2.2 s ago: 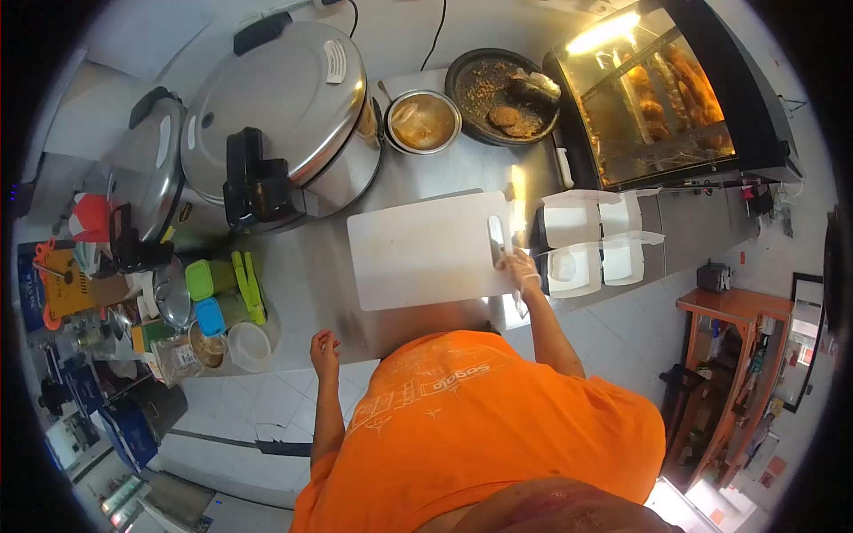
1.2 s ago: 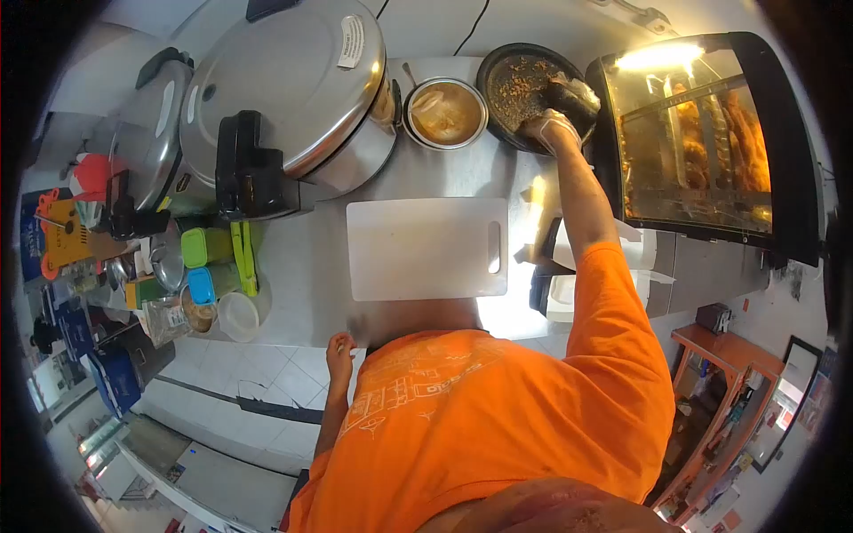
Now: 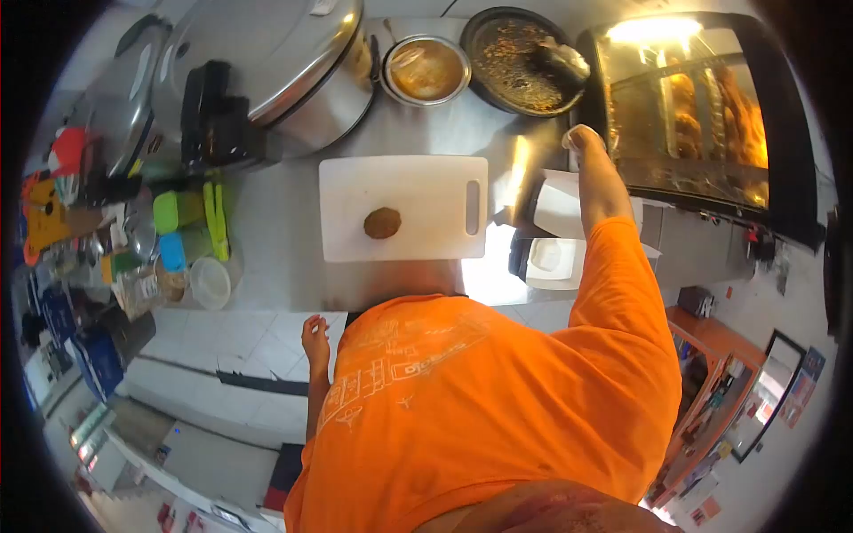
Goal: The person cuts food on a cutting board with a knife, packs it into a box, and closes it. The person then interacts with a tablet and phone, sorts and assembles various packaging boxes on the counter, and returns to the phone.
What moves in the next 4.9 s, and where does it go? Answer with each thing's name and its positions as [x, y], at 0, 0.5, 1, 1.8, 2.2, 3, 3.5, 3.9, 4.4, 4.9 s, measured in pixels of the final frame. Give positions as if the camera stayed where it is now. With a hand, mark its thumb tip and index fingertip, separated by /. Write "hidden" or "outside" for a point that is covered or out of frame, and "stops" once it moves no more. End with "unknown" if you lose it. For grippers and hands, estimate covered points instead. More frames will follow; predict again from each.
brown meat patty: [382, 223] [382, 223] [382, 223] [382, 223] [382, 223] [382, 223] [382, 223] [382, 223] [353, 229] [423, 233]
white-handled kitchen knife: [573, 133] [580, 132] [600, 214] [381, 223] [378, 222] [399, 223] [395, 217] [429, 188] [439, 196] [439, 196]
left hand: [322, 318]/[319, 315] [322, 317]/[319, 312] [290, 297]/[288, 292] [349, 242]/[360, 206] [355, 229]/[365, 191] [374, 231]/[383, 190] [371, 223]/[377, 186] [293, 293]/[286, 273] [275, 300]/[265, 283] [294, 293]/[287, 277]
right hand: [570, 145]/[571, 149] [570, 153]/[574, 153] [577, 215]/[583, 217] [391, 265]/[400, 261] [384, 260]/[394, 267] [404, 261]/[412, 266] [400, 255]/[411, 254] [413, 222]/[442, 212] [351, 241]/[351, 226] [404, 241]/[412, 230]

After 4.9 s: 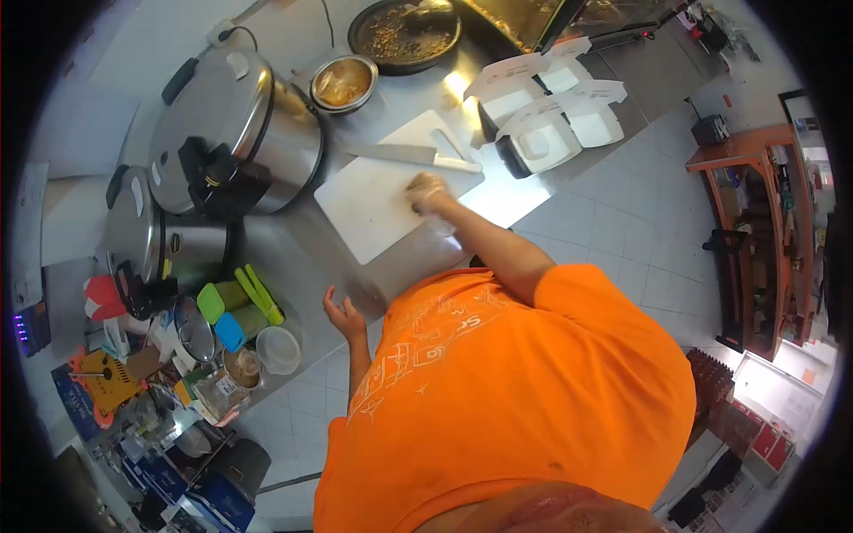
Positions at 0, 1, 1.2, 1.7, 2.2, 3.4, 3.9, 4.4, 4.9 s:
brown meat patty: [420, 185] [508, 149] [551, 146] [685, 139] [663, 82] [679, 47] stops
orange Mang Katsu takeaway box: [540, 143] [497, 155] [545, 142] [687, 138] [666, 79] [682, 47] stops
left hand: [344, 298]/[332, 288] [464, 163]/[460, 160] [511, 132]/[511, 137] [678, 125]/[677, 129] [658, 71]/[652, 73] [686, 48]/[679, 48] stops
right hand: [406, 197]/[408, 187] [644, 246]/[641, 247] [629, 298]/[624, 303] [683, 255]/[680, 257] [706, 180]/[703, 183] outside outside outside outside

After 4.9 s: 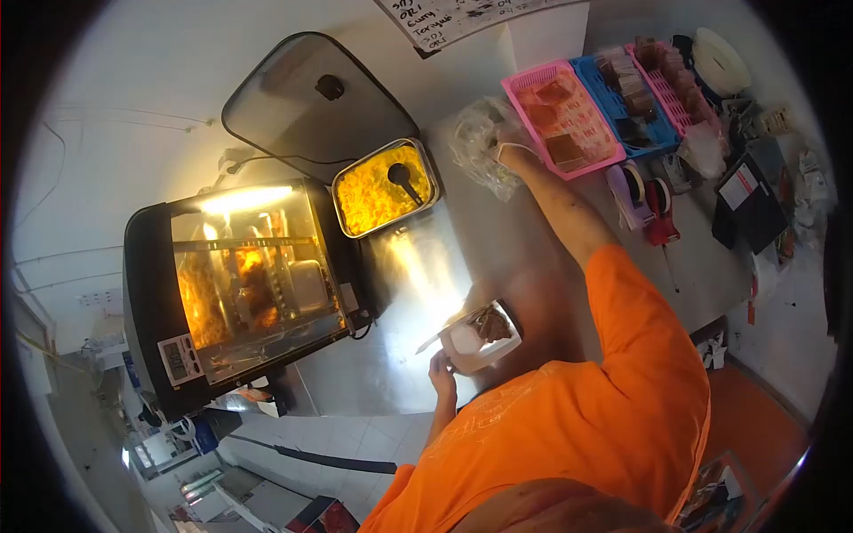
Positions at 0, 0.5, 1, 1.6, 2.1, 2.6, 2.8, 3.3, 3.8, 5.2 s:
red sauce packet: [553, 93] [544, 99] [549, 113] [516, 292] [472, 355] stops
small clear packet of garnish: [496, 141] hidden hidden [531, 298] [471, 357] stops
pen: [670, 270] [670, 270] [670, 270] [670, 270] [670, 270] [670, 270] [670, 270] [670, 270] [670, 270] [503, 376]
left hand: [441, 354]/[445, 350] [434, 368]/[437, 365] [433, 373]/[435, 370] [440, 408]/[443, 403] [440, 425]/[441, 418] [430, 434]/[432, 427] [438, 432]/[442, 422] [441, 413]/[459, 388] [557, 212]/[558, 206] [463, 373]/[452, 359]
right hand: [496, 145]/[498, 141] [533, 101]/[529, 105] [545, 119]/[550, 119] [517, 295]/[513, 287] [467, 365]/[458, 360] [461, 375]/[460, 354] [454, 375]/[448, 354] [439, 381]/[450, 368] [582, 339]/[584, 309] [500, 371]/[490, 374]

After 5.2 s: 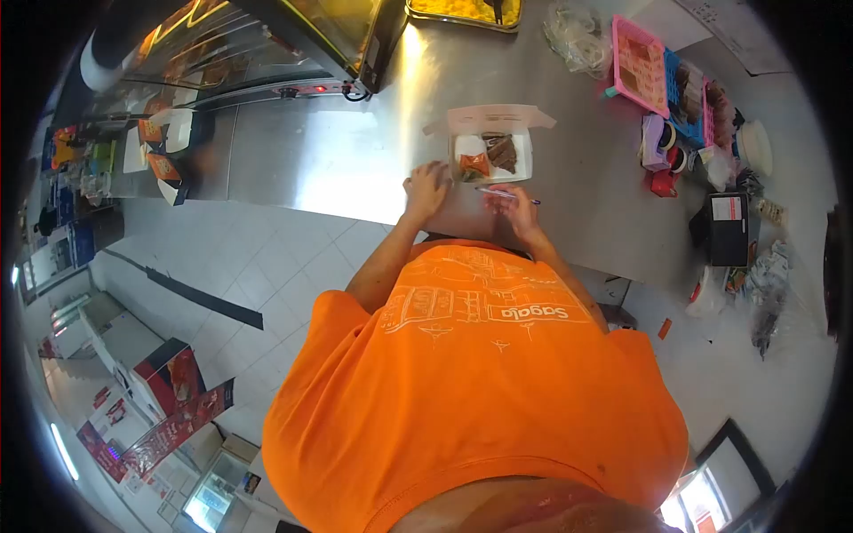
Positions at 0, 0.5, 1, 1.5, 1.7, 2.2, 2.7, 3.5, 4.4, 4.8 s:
orange Mang Katsu takeaway box: [490, 152] [490, 152] [490, 152] [490, 152] [494, 154] [485, 156] [490, 157] [489, 178] [482, 186] [484, 185]
pen: [507, 196] [539, 179] [547, 190] [558, 203] [560, 202] stops
left hand: [449, 184]/[444, 163] [384, 172]/[375, 154] [72, 116]/[66, 119] [467, 112]/[465, 87] [484, 170]/[489, 156] [472, 168]/[462, 134] [460, 150]/[452, 138] [453, 171]/[458, 165] [452, 179]/[459, 179] [454, 182]/[453, 172]
right hand: [508, 188]/[491, 188] [530, 165]/[542, 161] [532, 185]/[545, 179] [563, 208]/[569, 184] [551, 163]/[567, 144] [503, 165]/[524, 149] [520, 159]/[518, 154] [529, 177]/[525, 170] stops

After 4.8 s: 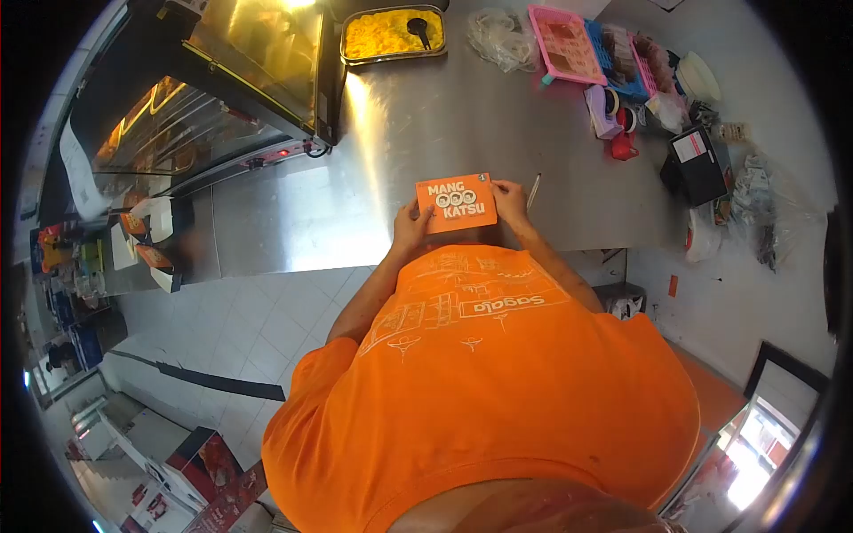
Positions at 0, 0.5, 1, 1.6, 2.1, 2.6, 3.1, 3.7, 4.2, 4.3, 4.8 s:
orange Mang Katsu takeaway box: [456, 203] [466, 203] [467, 203] [523, 164] [597, 184] [598, 180] [540, 125] [560, 101] [560, 101] [560, 101] hidden
left hand: [427, 208]/[424, 199] [441, 228]/[461, 193] [458, 235]/[470, 213] [527, 196]/[530, 166] [594, 204]/[606, 187] [596, 204]/[604, 179] [532, 148]/[550, 121] [623, 237]/[631, 228] [514, 448]/[517, 447] [515, 462]/[518, 461] [543, 520]/[545, 519]
right hand: [490, 183]/[493, 182] [490, 216]/[478, 193] [507, 223]/[503, 209] [633, 144]/[630, 147] [635, 162]/[637, 163] [605, 197]/[604, 210] [594, 246]/[593, 251] [461, 404]/[451, 401] [442, 465]/[438, 452] [446, 475]/[444, 462] [471, 505]/[470, 500]

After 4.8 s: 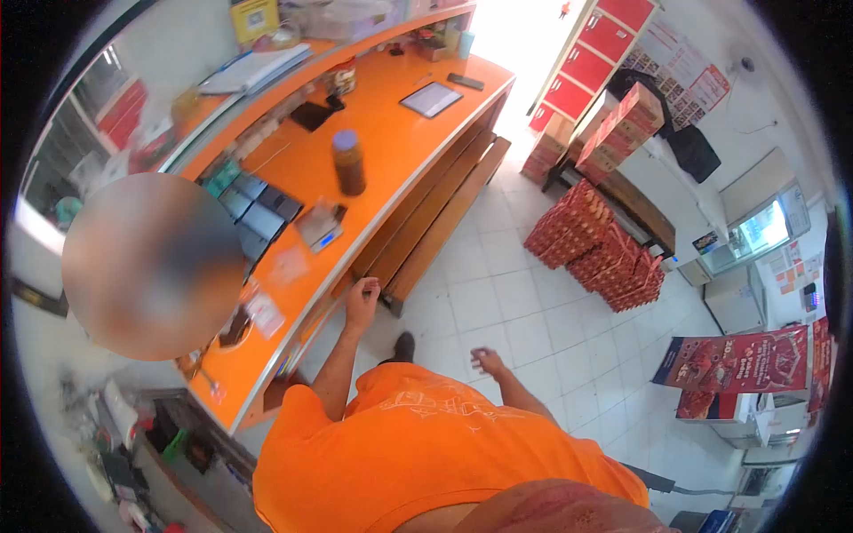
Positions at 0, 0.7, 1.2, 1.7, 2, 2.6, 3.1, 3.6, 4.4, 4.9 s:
left hand: [376, 285]/[374, 278] [420, 127]/[410, 128] [425, 116]/[412, 117] stops
right hand: [471, 352]/[470, 351] [558, 275]/[556, 281] [494, 105]/[494, 99] [460, 102]/[448, 86] [460, 102]/[446, 85] [461, 102]/[447, 87] [459, 97]/[450, 87] [459, 95]/[453, 88] [458, 94]/[453, 85] [457, 90]/[454, 77]

